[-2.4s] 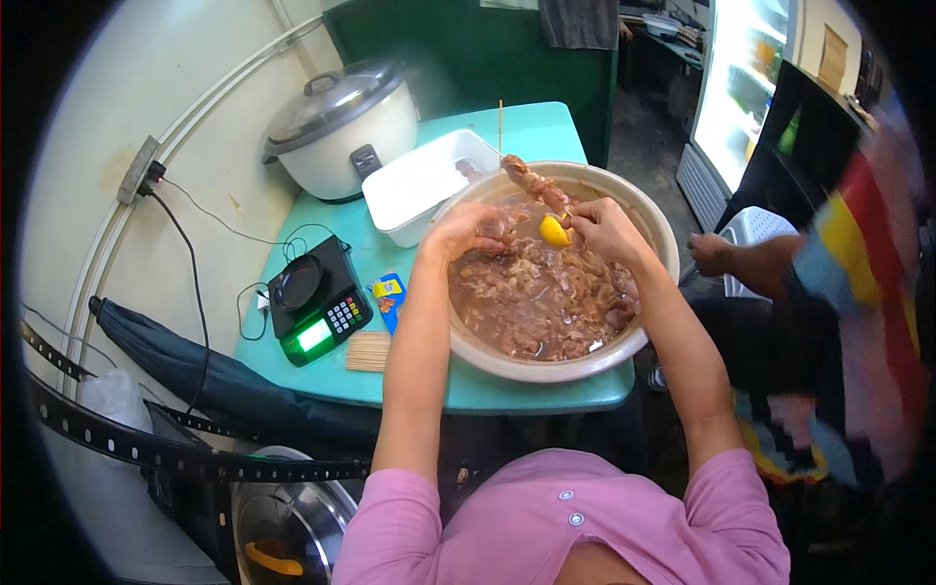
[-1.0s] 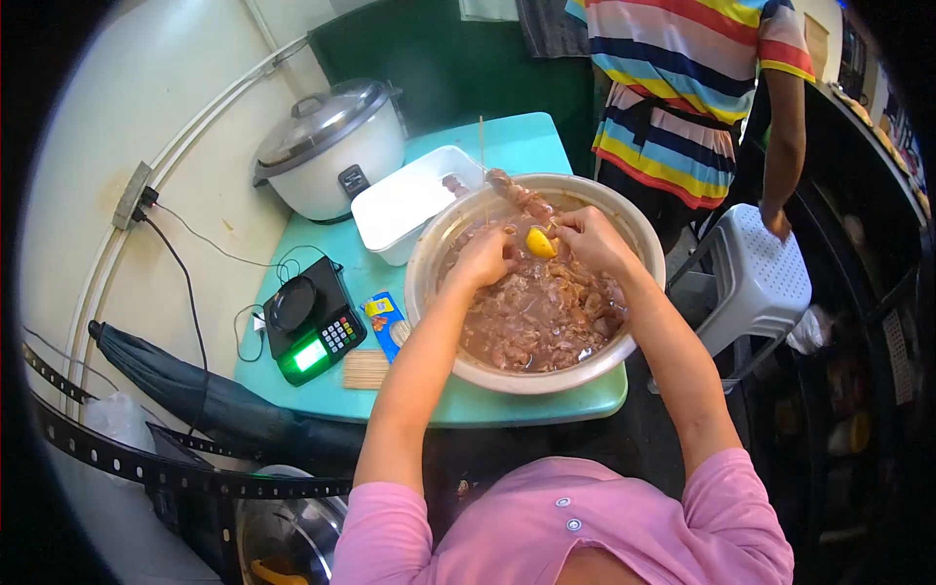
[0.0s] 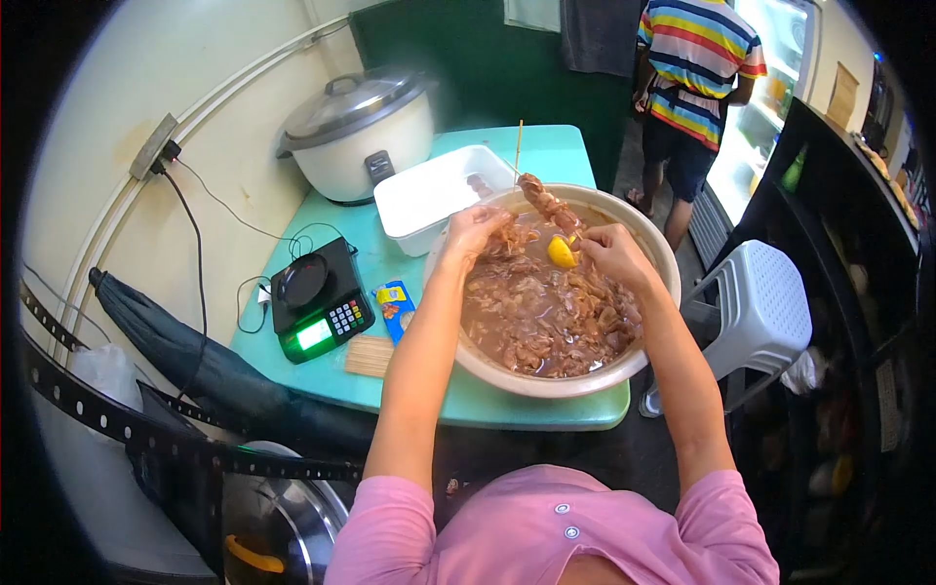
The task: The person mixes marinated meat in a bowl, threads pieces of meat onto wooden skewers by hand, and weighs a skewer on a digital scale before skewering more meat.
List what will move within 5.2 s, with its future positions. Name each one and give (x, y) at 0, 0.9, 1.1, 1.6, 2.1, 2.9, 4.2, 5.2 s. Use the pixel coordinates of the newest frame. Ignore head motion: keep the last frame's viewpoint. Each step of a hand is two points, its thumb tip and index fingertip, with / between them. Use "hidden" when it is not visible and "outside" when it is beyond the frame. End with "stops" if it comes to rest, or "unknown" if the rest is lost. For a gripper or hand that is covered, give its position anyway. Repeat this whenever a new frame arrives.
wooden skewer threaded with meat: (548, 205) (557, 199) (566, 196) (574, 189) (575, 186) (570, 195) (552, 245) (556, 263)
left hand: (508, 212)/(503, 207) (530, 245)/(535, 233) (561, 275)/(566, 268) (586, 274)/(583, 268) (558, 244)/(561, 244) (540, 236)/(539, 214) (491, 203)/(478, 189) (491, 202)/(474, 190)
right hand: (581, 241)/(578, 248) (587, 233)/(581, 241) (594, 231)/(590, 238) (603, 228)/(599, 229) (597, 228)/(596, 229) (598, 229)/(593, 234) (583, 271)/(583, 281) (588, 290)/(583, 300)

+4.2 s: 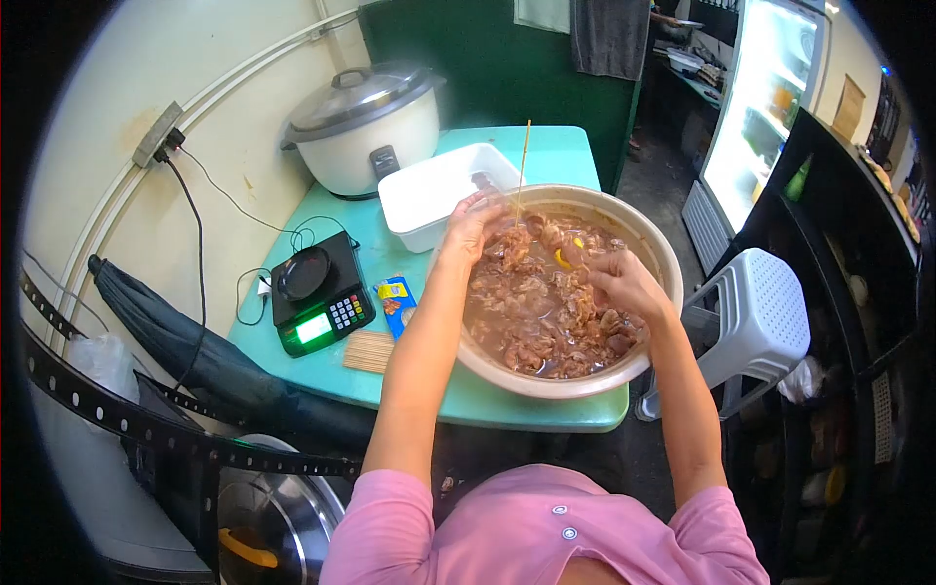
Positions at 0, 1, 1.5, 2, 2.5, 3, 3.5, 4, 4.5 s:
wooden skewer threaded with meat: (557, 246) (561, 264) stops
left hand: (497, 201)/(484, 187) (497, 200)/(480, 189) (503, 201)/(487, 191) (496, 194)/(506, 196) (492, 192)/(497, 190) (498, 209)/(490, 190) (497, 207)/(494, 193) stops
right hand: (588, 273)/(587, 283) (592, 292)/(586, 302) stops

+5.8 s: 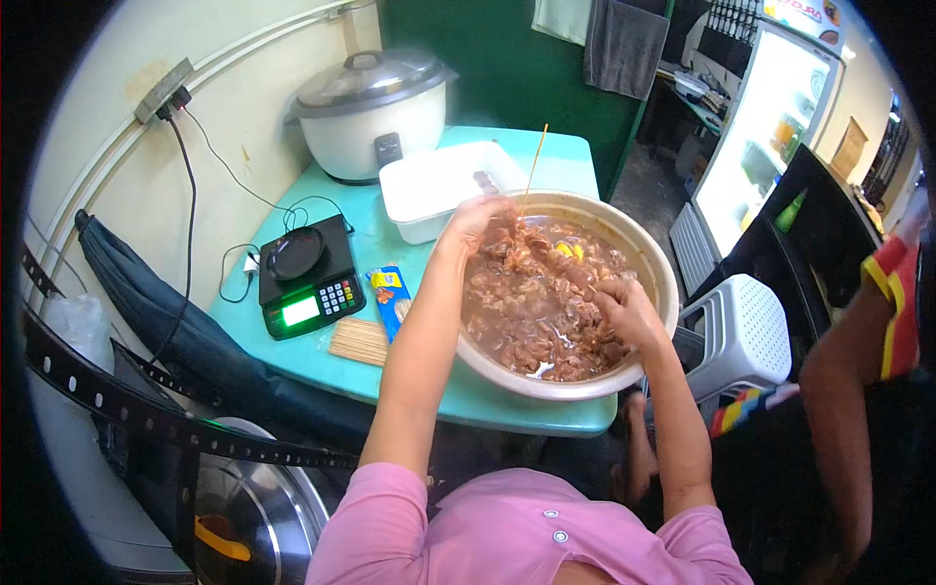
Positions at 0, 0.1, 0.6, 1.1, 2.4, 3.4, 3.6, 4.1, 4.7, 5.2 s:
left hand: (509, 200)/(512, 201) (504, 195)/(507, 195) (506, 196)/(515, 195) (508, 196)/(512, 197) (517, 190)/(524, 192) (525, 191)/(534, 195) (526, 191)/(535, 195) (518, 188)/(528, 192) stops

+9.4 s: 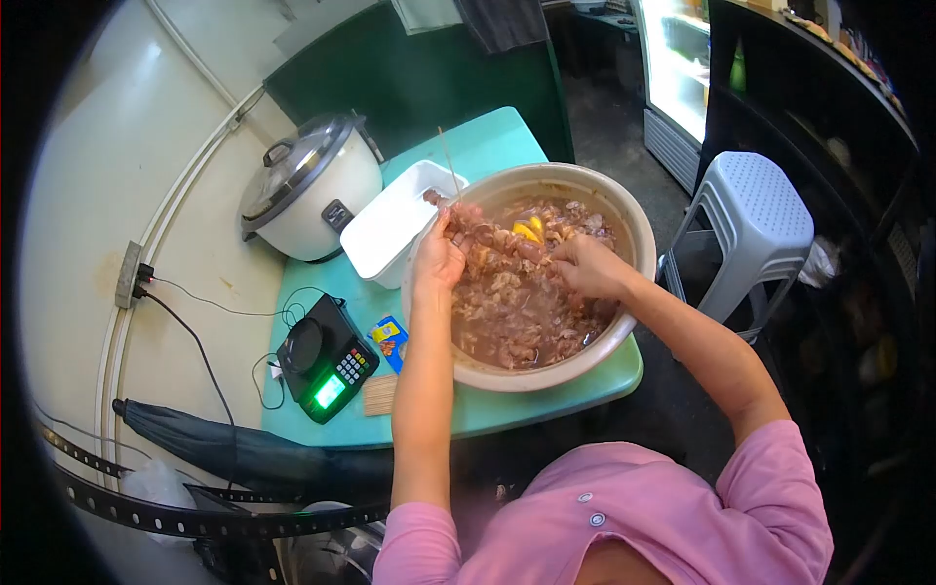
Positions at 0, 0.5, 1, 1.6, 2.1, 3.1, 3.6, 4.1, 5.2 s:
wooden skewer threaded with meat: (500, 240) (499, 239) (499, 235) (496, 243) (499, 243) (478, 227) (484, 234) (486, 231) (470, 139)
left hand: (445, 204)/(459, 200) (447, 204)/(456, 196) (457, 202)/(472, 197) (439, 206)/(448, 200) (437, 206)/(459, 203) (464, 209)/(469, 201) (461, 207)/(463, 200) (445, 204)/(459, 198) (440, 207)/(453, 208)
right hand: (561, 264)/(556, 267) (558, 264)/(554, 266) (554, 258)/(548, 264) (545, 259)/(541, 264) (550, 262)/(546, 271) (543, 257)/(542, 267) (545, 260)/(546, 264) (545, 259)/(547, 266) (569, 135)/(562, 133)

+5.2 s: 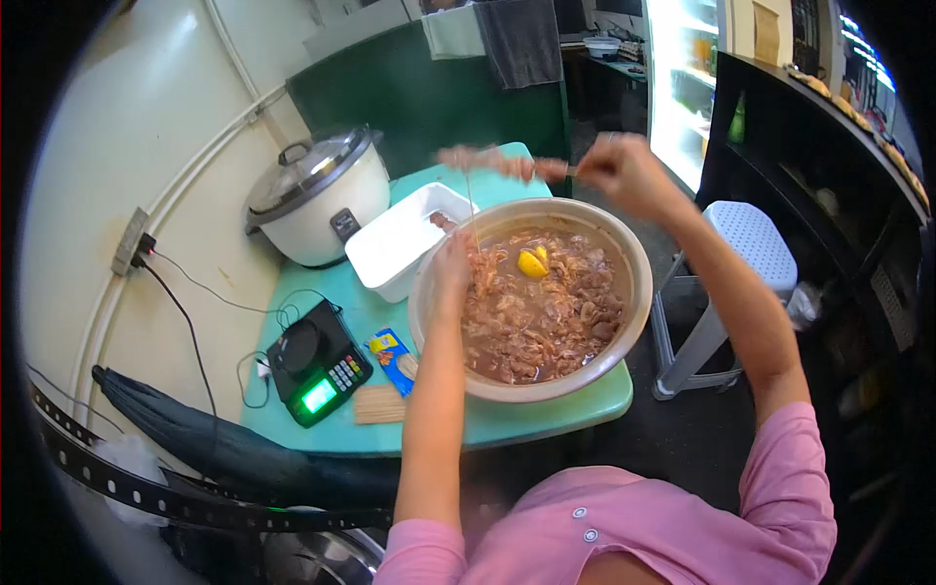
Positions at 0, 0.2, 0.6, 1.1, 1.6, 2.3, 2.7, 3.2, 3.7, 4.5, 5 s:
wooden skewer threaded with meat: (505, 164) (506, 38) (530, 223) (533, 263) (529, 268) (494, 231) (477, 233) stops
left hand: (458, 226)/(467, 229) (470, 238)/(469, 236) (470, 245)/(468, 240) (466, 249)/(468, 241) (467, 250)/(467, 240) (489, 221)/(506, 223) (509, 243)/(509, 232) (511, 246)/(511, 228) (505, 233)/(514, 234) (490, 226)/(499, 222) (482, 227)/(493, 221)
right hand: (592, 172)/(586, 169) (610, 70)/(604, 67) (605, 215)/(598, 209) (599, 264)/(593, 257) (598, 264)/(591, 259) (555, 250)/(554, 243) (535, 262)/(532, 255) (528, 269)/(529, 263) (529, 276)/(528, 270) stops

